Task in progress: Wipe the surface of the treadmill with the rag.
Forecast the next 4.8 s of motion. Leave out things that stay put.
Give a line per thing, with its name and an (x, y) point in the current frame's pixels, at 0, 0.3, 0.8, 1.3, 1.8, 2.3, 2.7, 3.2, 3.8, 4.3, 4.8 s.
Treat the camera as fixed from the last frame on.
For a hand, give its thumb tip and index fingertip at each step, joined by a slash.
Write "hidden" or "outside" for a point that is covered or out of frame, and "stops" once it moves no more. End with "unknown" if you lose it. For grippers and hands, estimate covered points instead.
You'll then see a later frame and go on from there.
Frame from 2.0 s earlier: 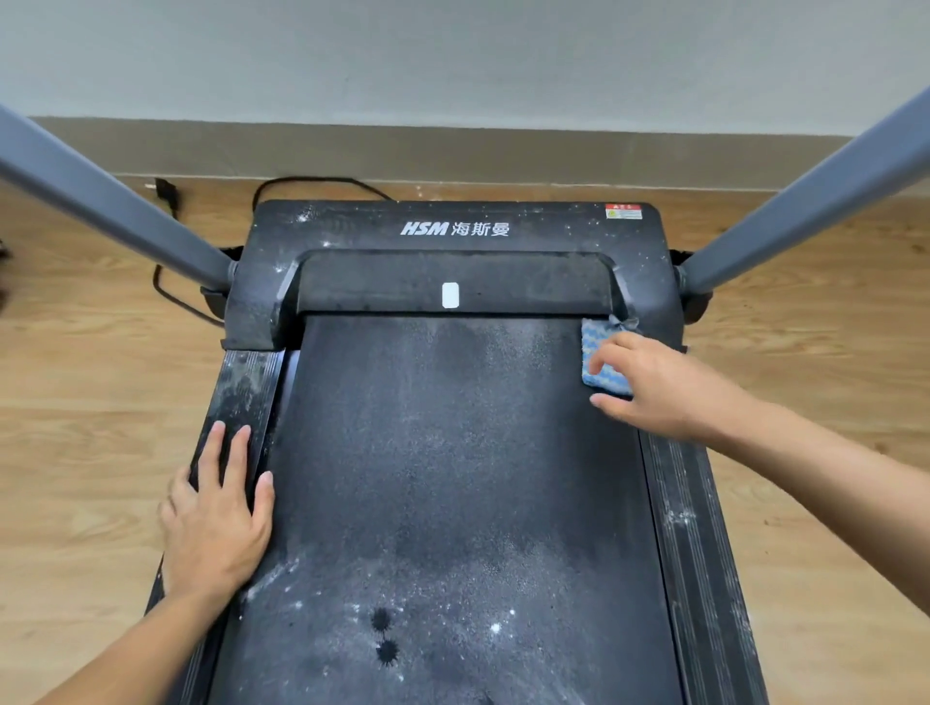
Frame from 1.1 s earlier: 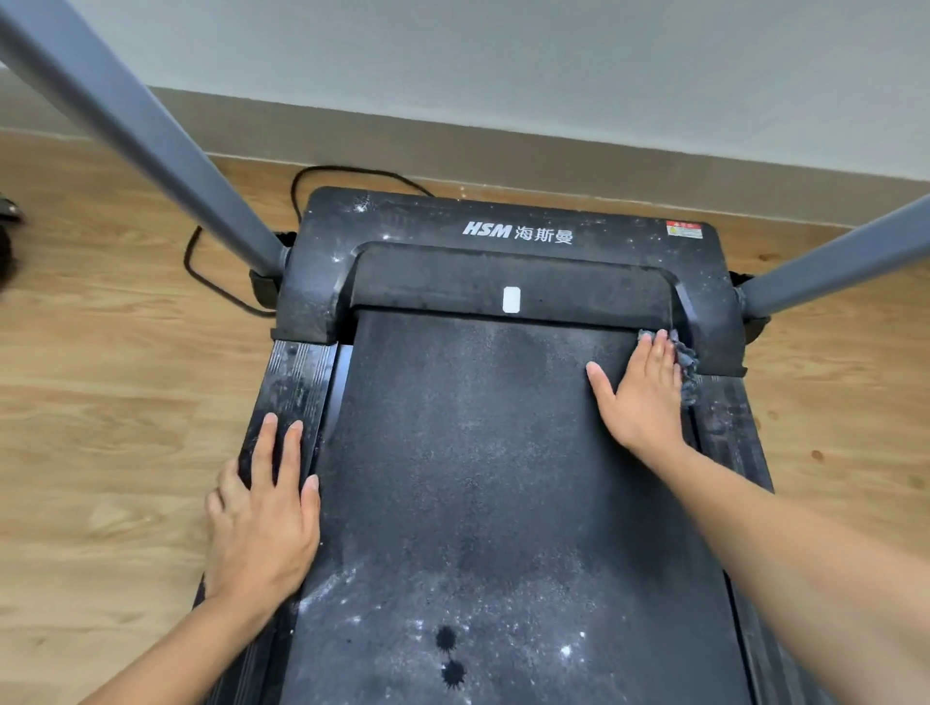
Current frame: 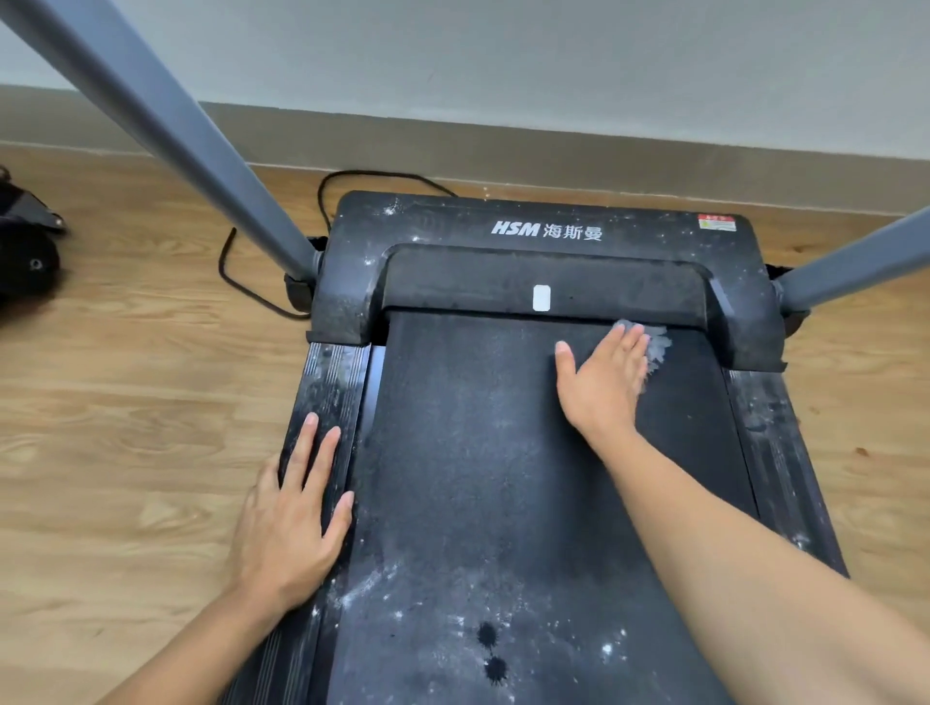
blue and gray striped rag: (644, 350) (417, 337) (690, 358) (395, 396) (650, 408) (561, 414) (509, 408) (709, 459) (467, 490) (594, 530) (399, 544)
left hand: (349, 493)/(333, 430) (345, 491)/(328, 427) (350, 494)/(335, 433) (345, 493)/(331, 431) (349, 500)/(339, 435) (345, 503)/(337, 443) (350, 497)/(334, 432) (349, 503)/(330, 428) (345, 503)/(314, 421) (351, 508)/(332, 423) (341, 501)/(324, 444)
right hand: (564, 347)/(625, 333) (349, 360)/(396, 318) (633, 367)/(682, 342) (349, 455)/(375, 394) (565, 413)/(638, 393) (521, 460)/(551, 403) (452, 450)/(498, 396) (650, 484)/(700, 441) (427, 570)/(458, 484) (490, 568)/(579, 512) (346, 653)/(379, 549)

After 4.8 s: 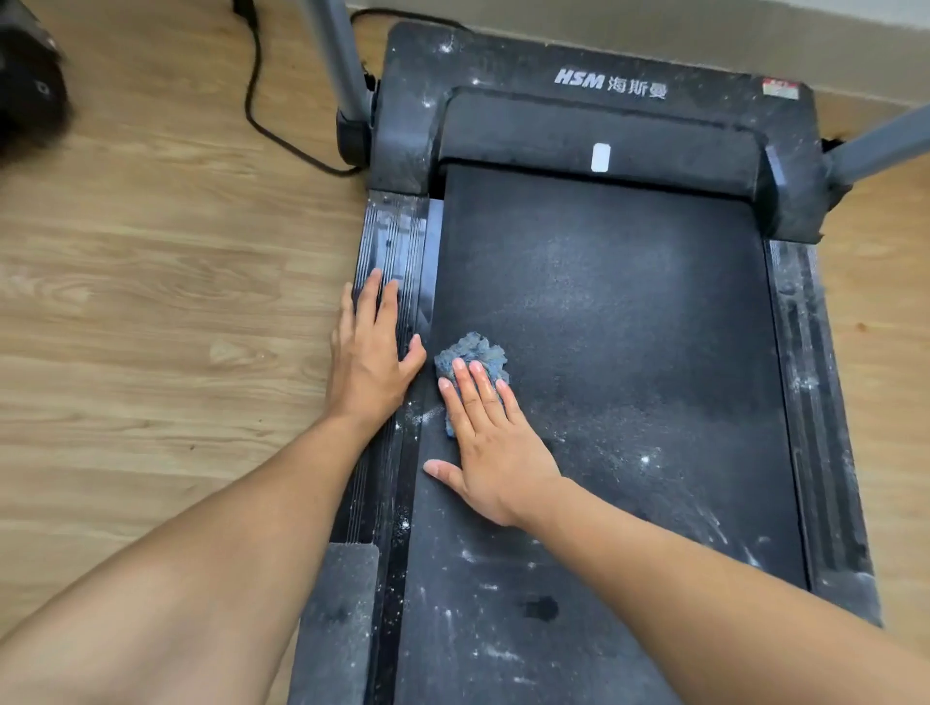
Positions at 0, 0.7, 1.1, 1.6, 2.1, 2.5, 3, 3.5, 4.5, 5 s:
blue and gray striped rag: (471, 372) (493, 416) (529, 401) (580, 473) (543, 501) (476, 466) (501, 448) (514, 433) (445, 415) (447, 522)
left hand: (412, 338)/(392, 286) (393, 440)/(343, 393) (468, 442)/(496, 366) (524, 484)/(540, 470) (529, 413)/(513, 440) (417, 336)/(438, 381) (481, 477)/(481, 419) (511, 398)/(500, 399) (360, 464)/(324, 434) (364, 468)/(330, 438)
right hand: (429, 455)/(451, 377) (484, 410)/(485, 346) (508, 379)/(529, 375) (568, 455)/(544, 438) (626, 380)/(552, 495) (530, 519)/(542, 489) (543, 443)/(530, 394) (494, 428)/(537, 417) (408, 462)/(445, 387) (423, 566)/(437, 498)

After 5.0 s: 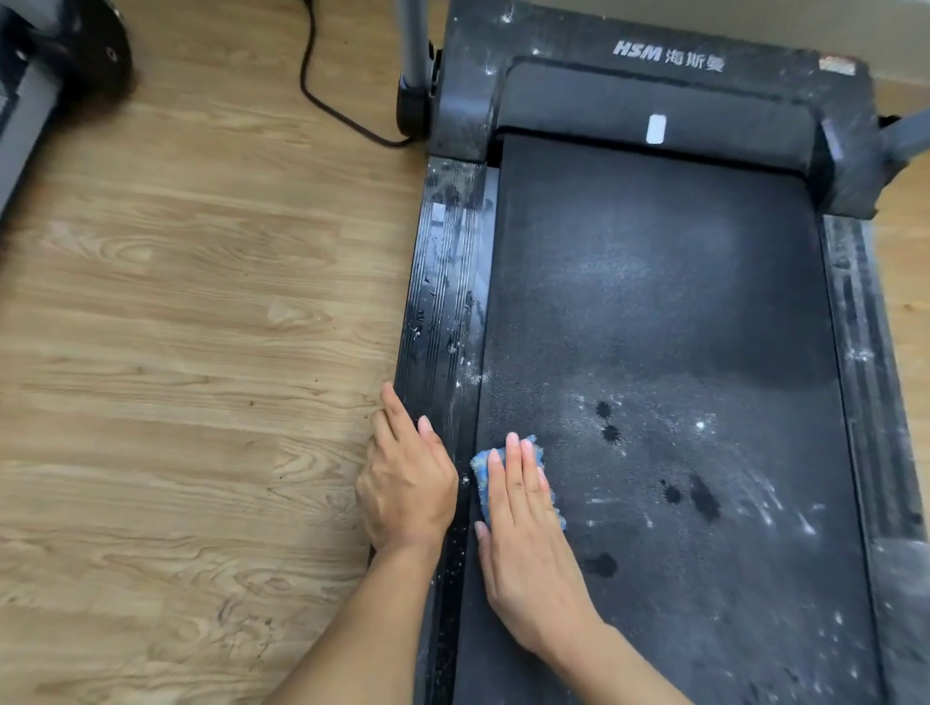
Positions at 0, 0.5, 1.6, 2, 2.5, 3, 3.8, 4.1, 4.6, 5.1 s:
blue and gray striped rag: (509, 480) (504, 350) (547, 355) (557, 574) (593, 454) (615, 335) (682, 569) (674, 355) (723, 508) (760, 574)
right hand: (485, 521)/(500, 456) (470, 378)/(501, 327) (501, 375)/(549, 330) (498, 609)/(556, 545) (532, 474)/(597, 422) (563, 347)/(625, 312) (614, 588)/(680, 529) (616, 364)/(681, 326) (661, 511)/(729, 477) (701, 592)/(756, 537)

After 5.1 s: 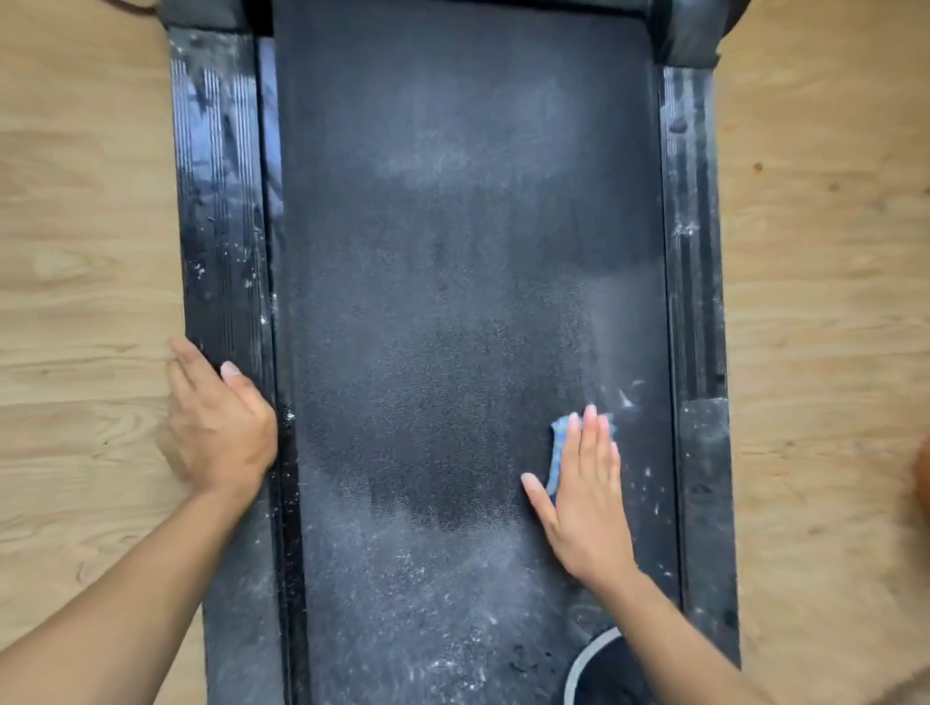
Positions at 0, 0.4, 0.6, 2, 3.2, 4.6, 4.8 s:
blue and gray striped rag: (577, 448) (582, 245) (610, 440) (622, 236) (684, 205) (451, 203) (627, 231)
left hand: (227, 366)/(172, 341) (228, 366)/(174, 341) (226, 366)/(170, 340) (233, 364)/(179, 340) (235, 372)/(186, 345) (235, 364)/(189, 346) (244, 366)/(200, 346)
right hand: (526, 471)/(579, 416) (530, 269)/(584, 219) (562, 456)/(613, 404) (541, 276)/(613, 230) (689, 216)/(706, 210) (409, 231)/(439, 172) (591, 233)/(646, 203)

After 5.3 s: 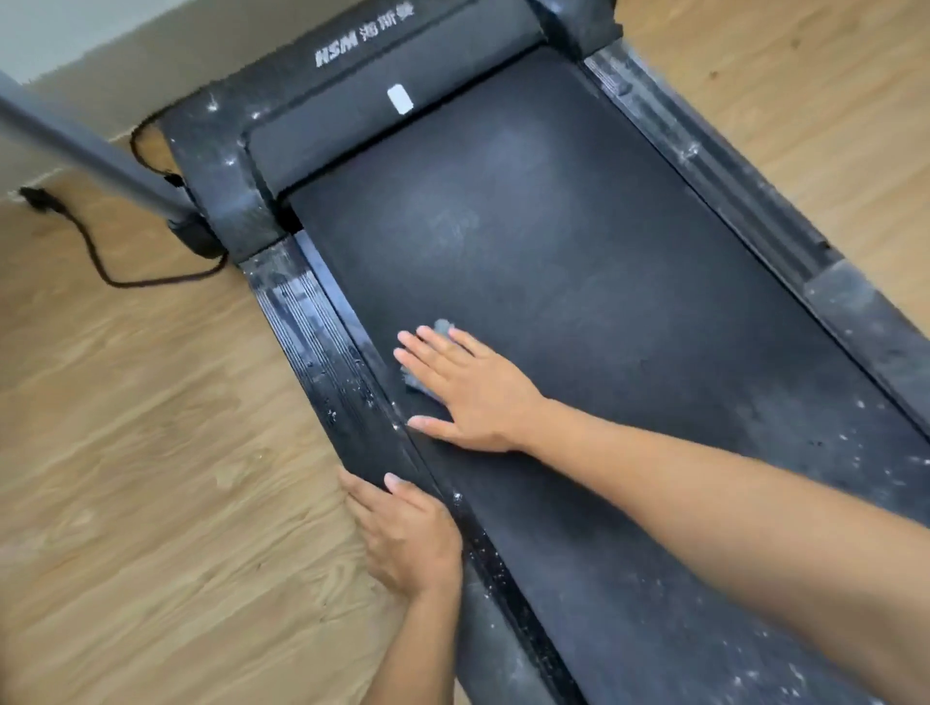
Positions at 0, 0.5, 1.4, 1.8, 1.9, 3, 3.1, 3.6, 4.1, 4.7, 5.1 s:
blue and gray striped rag: (433, 359) (614, 264) (722, 256) (470, 438) (524, 405) (763, 318) (785, 353) (650, 418) (587, 486) (840, 408) (537, 514)
left hand: (395, 475)/(354, 470) (400, 474)/(359, 471) (386, 473)/(339, 473) (355, 491)/(364, 493) (356, 496)/(369, 508) (415, 659)/(432, 550) (431, 669)/(454, 555) (407, 617)/(405, 499) (396, 586)/(405, 496) (396, 560)/(409, 486) (395, 562)/(418, 490)
right hand: (413, 412)/(412, 342) (558, 280)/(607, 234) (660, 270)/(689, 216) (410, 507)/(409, 430) (469, 470)/(461, 397) (715, 330)/(748, 278) (690, 355)/(737, 310) (584, 474)/(579, 397) (517, 543)/(533, 460) (736, 392)/(792, 350) (501, 593)/(475, 523)

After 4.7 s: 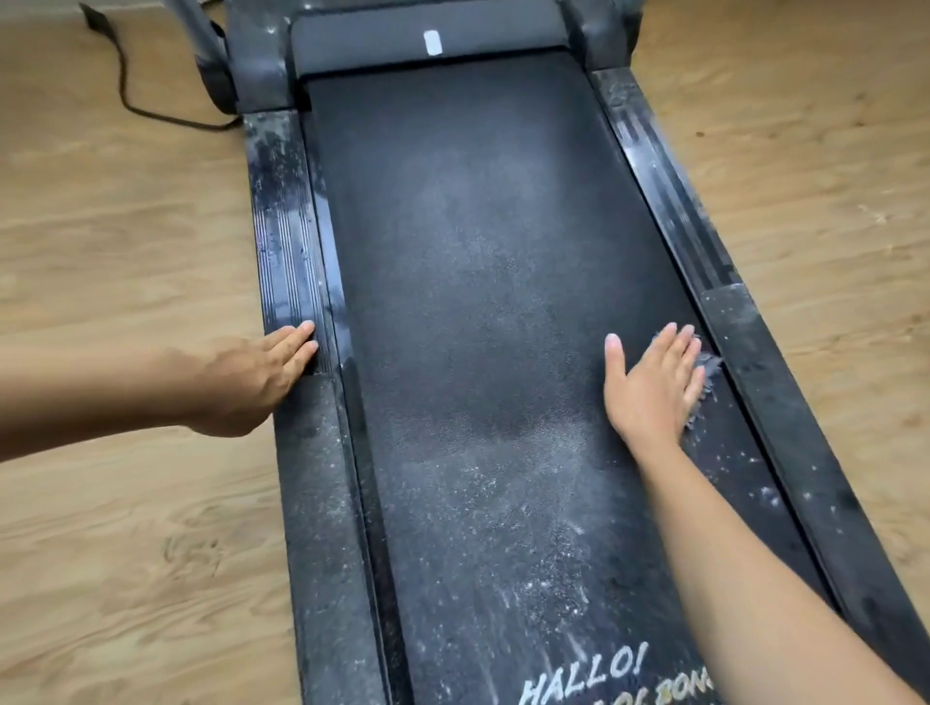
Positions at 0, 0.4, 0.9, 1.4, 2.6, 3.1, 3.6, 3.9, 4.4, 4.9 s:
blue and gray striped rag: (692, 381) (410, 386) (472, 368) (486, 314) (487, 289) (414, 308) (486, 341) (448, 363) (448, 363) (380, 319)
left hand: (270, 380)/(309, 329) (268, 378)/(316, 334) (341, 395)/(372, 389) (468, 389)/(457, 332) (423, 263)/(452, 266) (335, 237)/(378, 237) (391, 317)/(374, 302) (490, 339)/(447, 335) (404, 294)/(399, 310) (310, 228)/(311, 245)
right hand: (612, 341)/(673, 332) (351, 436)/(354, 378) (470, 350)/(502, 351) (500, 255)/(452, 269) (513, 342)/(466, 266) (487, 339)/(470, 349) (477, 287)/(473, 288) (456, 291)/(444, 304) (482, 363)/(479, 303) (484, 380)/(442, 265)

